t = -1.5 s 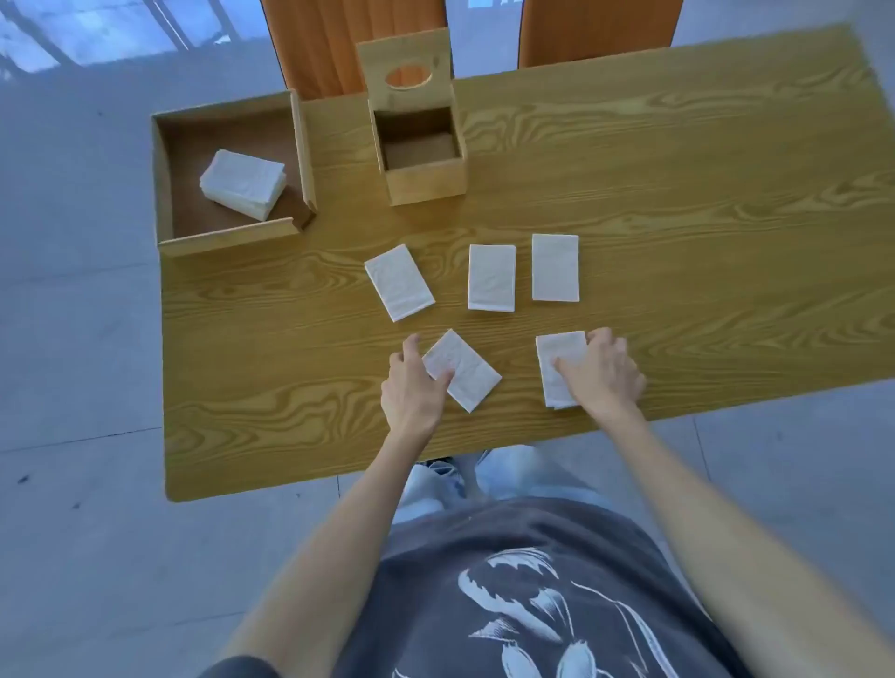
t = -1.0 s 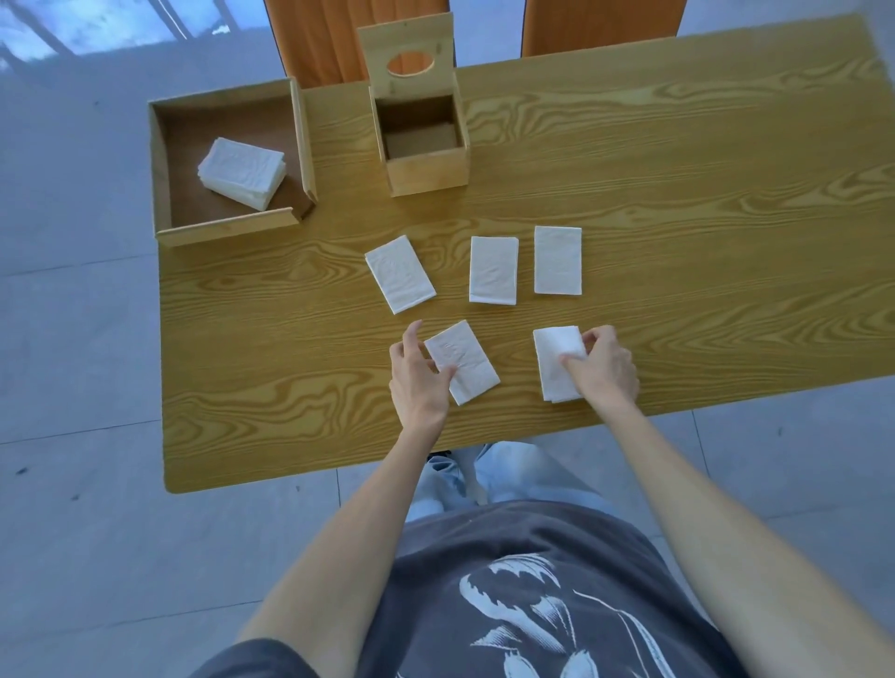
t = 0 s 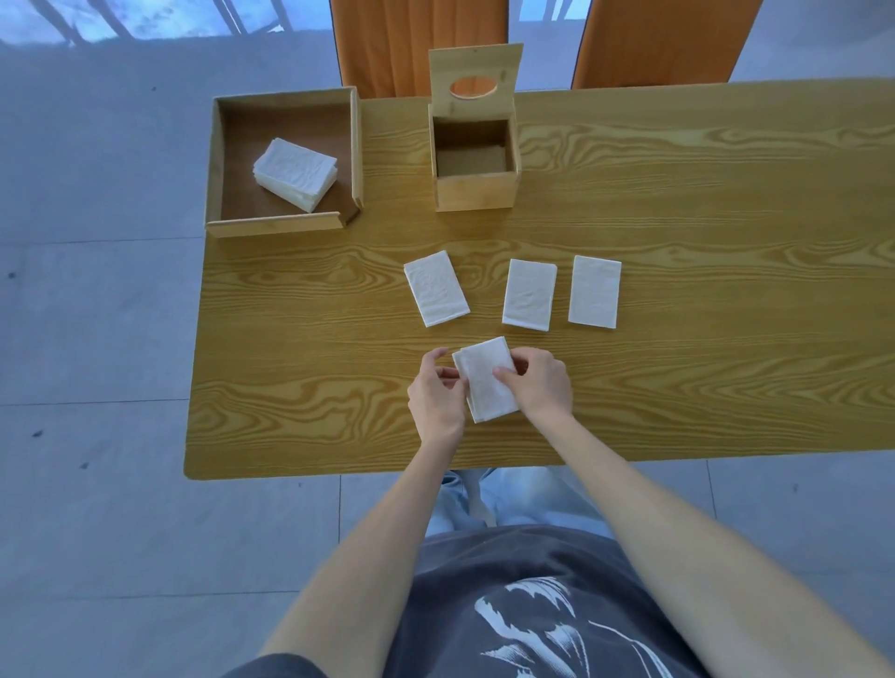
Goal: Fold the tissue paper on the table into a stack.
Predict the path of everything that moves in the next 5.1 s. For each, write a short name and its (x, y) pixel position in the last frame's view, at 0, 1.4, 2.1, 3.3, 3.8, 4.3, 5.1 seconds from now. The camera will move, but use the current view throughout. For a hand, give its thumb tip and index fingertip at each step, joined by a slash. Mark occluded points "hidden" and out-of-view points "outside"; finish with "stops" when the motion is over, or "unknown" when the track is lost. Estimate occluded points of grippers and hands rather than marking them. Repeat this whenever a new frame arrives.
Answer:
folded white tissue: (484, 380) (463, 376) (463, 383) (463, 372) stops
folded white tissue: (436, 288) (427, 288) (466, 331) hidden hidden hidden hidden
folded white tissue: (530, 294) (530, 294) (530, 294) (530, 294) (528, 291) (507, 303) (464, 367)
left hand: (465, 378)/(447, 349) (440, 373)/(419, 357) (437, 372)/(420, 360) (444, 367)/(423, 357) (443, 365)/(422, 356) stops
right hand: (496, 367)/(500, 371) (444, 301)/(457, 299) (484, 353)/(485, 341) (525, 305)/(553, 300) (531, 311)/(554, 308) (521, 323)/(528, 318) (482, 373)/(486, 377)

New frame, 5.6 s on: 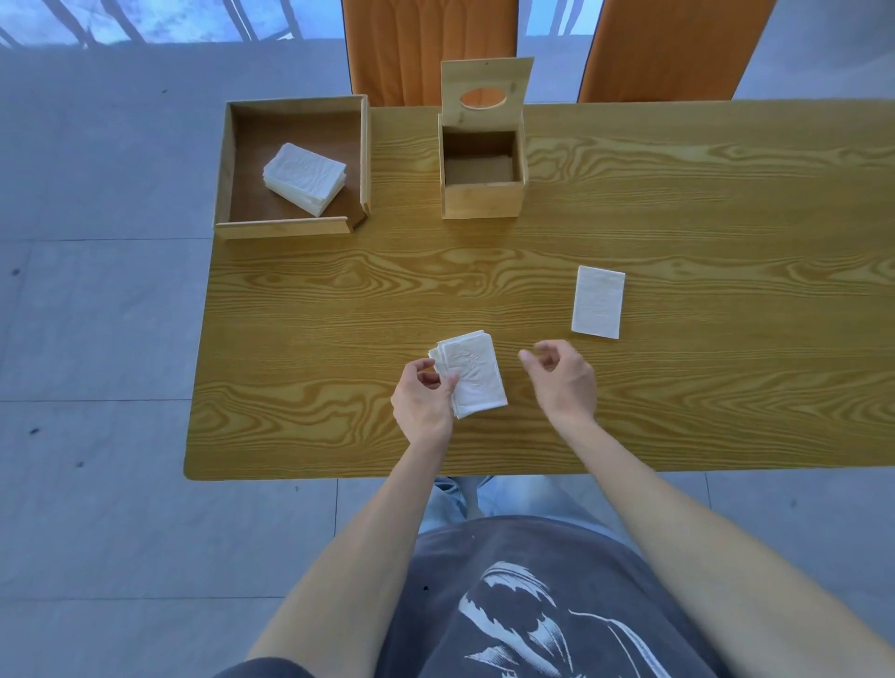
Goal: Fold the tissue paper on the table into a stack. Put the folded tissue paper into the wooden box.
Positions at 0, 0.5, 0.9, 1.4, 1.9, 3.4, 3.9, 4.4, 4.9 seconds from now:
folded white tissue: (470, 375) (475, 367) (476, 366) (478, 366) (473, 371) (474, 331) (482, 339) (480, 332) (486, 287)
folded white tissue: (597, 302) (596, 300) (599, 304) (554, 298) (484, 361) hidden hidden hidden hidden
left hand: (454, 369)/(432, 362) (459, 362)/(437, 355) (460, 362)/(436, 355) (461, 366)/(440, 356) (458, 371)/(442, 359) (459, 321)/(432, 315) (484, 325)/(469, 321) (492, 319)/(471, 307) (461, 287)/(463, 274)
right hand: (525, 349)/(535, 348) (595, 317)/(619, 320) (581, 321)/(607, 326) (564, 319)/(573, 310) (505, 365)/(504, 368) (489, 340)/(493, 320) (507, 343)/(504, 330) (527, 356)/(502, 315) (519, 289)/(510, 267)

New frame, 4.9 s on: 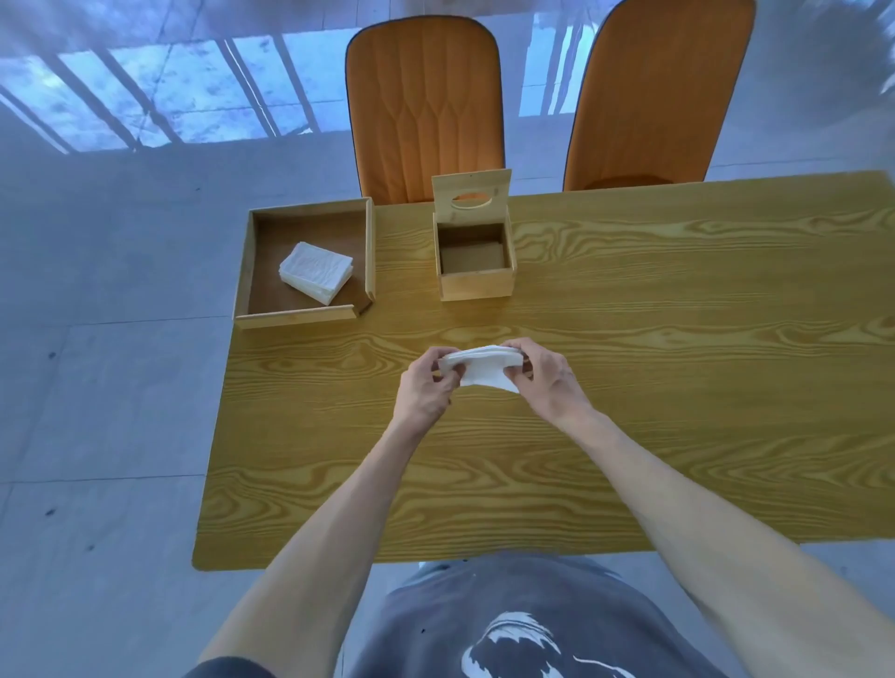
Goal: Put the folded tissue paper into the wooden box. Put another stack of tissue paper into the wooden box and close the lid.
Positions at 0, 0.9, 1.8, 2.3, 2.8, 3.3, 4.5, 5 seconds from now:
folded white tissue: (482, 366) (473, 239) (471, 248) stops
left hand: (458, 368)/(460, 355) (452, 228)/(446, 230) (448, 238)/(426, 236) (415, 233)/(407, 243) (292, 250)/(286, 256) (290, 252)/(273, 242) (301, 274)/(292, 276) (293, 276)/(286, 255)
right hand: (513, 367)/(504, 346) (498, 229)/(499, 220) (496, 236)/(503, 227) (493, 230)/(493, 237) (387, 232)/(395, 232) (328, 249)/(337, 244) (326, 273)/(336, 266) (315, 259)/(312, 249)

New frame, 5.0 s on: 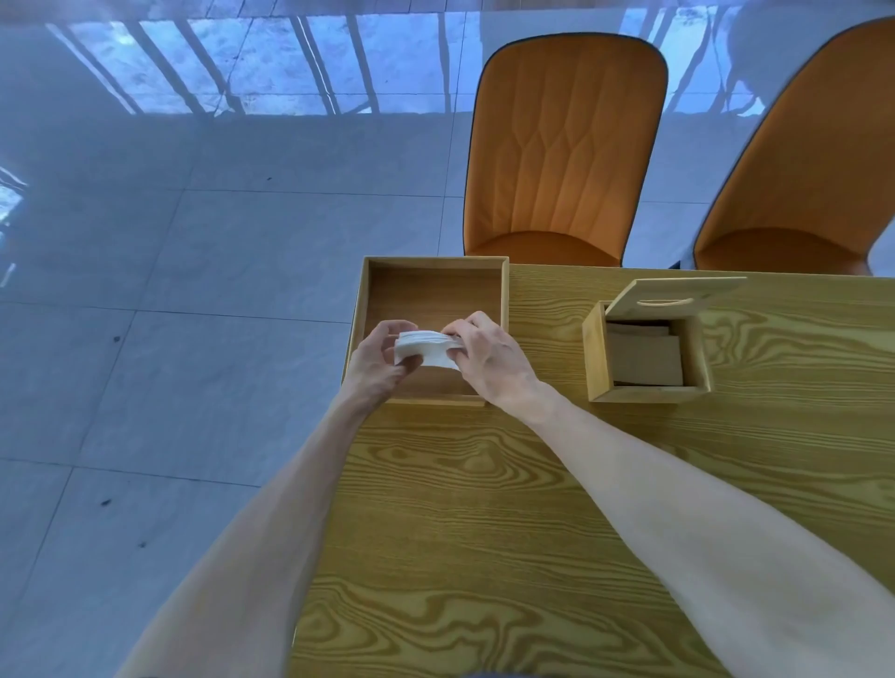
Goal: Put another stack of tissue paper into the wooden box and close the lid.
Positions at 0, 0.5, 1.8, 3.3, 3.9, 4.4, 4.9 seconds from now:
thick stack of white tissues: (427, 350) (446, 362) (667, 365) (655, 364) (655, 364) hidden hidden
wooden box lid with oval hole: (668, 298) (668, 298) (668, 298) (687, 301) (679, 339) (665, 350) (661, 352)
left hand: (423, 360)/(416, 333) (434, 363)/(424, 350) (650, 368)/(636, 348) (644, 268)/(642, 288) (651, 355)/(630, 344) (640, 380)/(614, 357) (628, 381)/(605, 357)
right hand: (454, 346)/(447, 329) (480, 358)/(476, 342) (709, 367)/(708, 349) (756, 257)/(737, 279) (727, 351)/(721, 340) (711, 372)/(717, 359) (704, 380)/(713, 368)

